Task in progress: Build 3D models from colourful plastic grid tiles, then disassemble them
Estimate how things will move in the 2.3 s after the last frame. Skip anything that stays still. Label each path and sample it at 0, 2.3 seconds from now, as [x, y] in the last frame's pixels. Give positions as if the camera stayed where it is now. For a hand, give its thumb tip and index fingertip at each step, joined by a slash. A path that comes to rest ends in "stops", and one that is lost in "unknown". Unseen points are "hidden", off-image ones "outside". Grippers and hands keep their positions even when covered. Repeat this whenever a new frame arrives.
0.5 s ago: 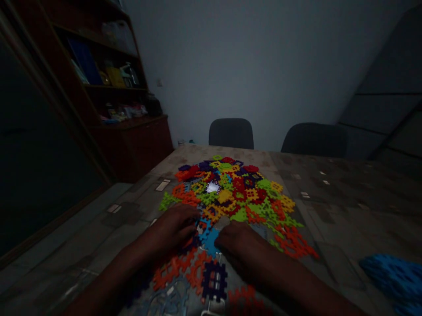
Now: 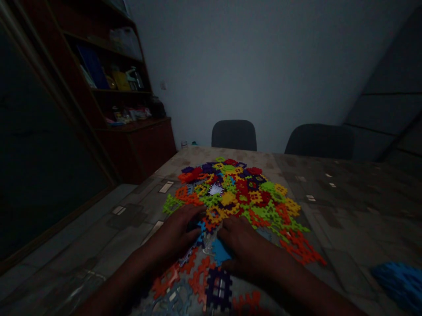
solid blue square tile: [220, 251] outside
blue tile with round opening: [200, 230] [309, 279]
left hand: [200, 228]/[206, 210] [297, 289]/[302, 241]
right hand: [223, 271]/[219, 243] outside

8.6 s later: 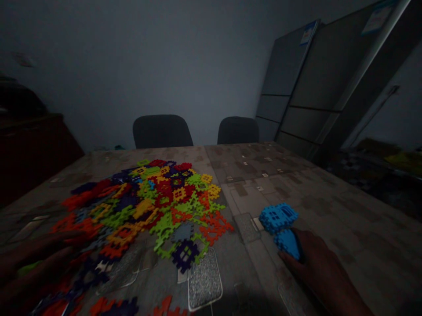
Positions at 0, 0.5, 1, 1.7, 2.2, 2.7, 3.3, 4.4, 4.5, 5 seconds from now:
purple window tile: [121, 310] [121, 310] [124, 299] [128, 280] stops
orange triangular tile: hidden hidden hidden hidden [185, 243] [190, 245] [195, 247] [195, 261] [195, 264] [198, 270]

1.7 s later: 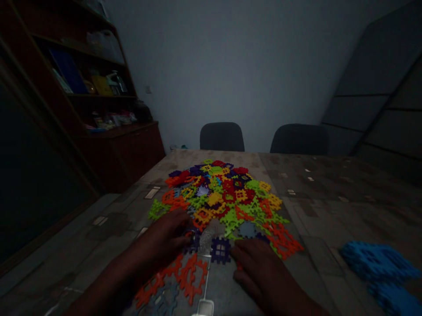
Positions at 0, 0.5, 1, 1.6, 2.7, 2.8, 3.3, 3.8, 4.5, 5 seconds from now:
orange triangular tile: hidden [251, 241] [255, 245] [260, 249] [259, 262] [259, 265] [262, 272] [262, 272] [258, 272] [255, 268]
small orange tile: hidden hidden hidden hidden [219, 253] [216, 249] [211, 252] [206, 256] [207, 249] [207, 249]
left hand: [189, 234]/[190, 231] [189, 221]/[195, 215] [197, 238]/[207, 231] [179, 286]/[203, 267] [211, 276]/[227, 283] [212, 274]/[226, 276] [204, 249]/[216, 246] [211, 268]/[216, 242] [197, 232]/[205, 227] [180, 221]/[185, 216]
right hand: [238, 269]/[228, 252] [279, 233]/[267, 226] [254, 245]/[242, 236] [261, 249]/[252, 235] [273, 267]/[267, 268] [274, 273]/[270, 274] [279, 248]/[271, 253] [277, 252]/[271, 256] [272, 279]/[260, 273] [266, 272]/[254, 264]

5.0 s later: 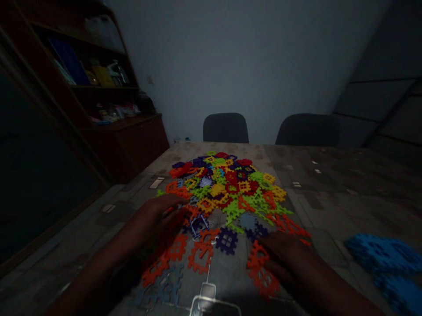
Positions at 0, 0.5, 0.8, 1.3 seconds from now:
orange triangular tile: [257, 256] [277, 229] [261, 251] [261, 253]
left hand: [182, 210]/[188, 205] [188, 220]/[194, 218] [208, 234]/[212, 216] [193, 230]/[209, 221]
right hand: [267, 261]/[256, 252] [284, 237]/[281, 236] [270, 253]/[267, 251] [269, 239]/[254, 226]

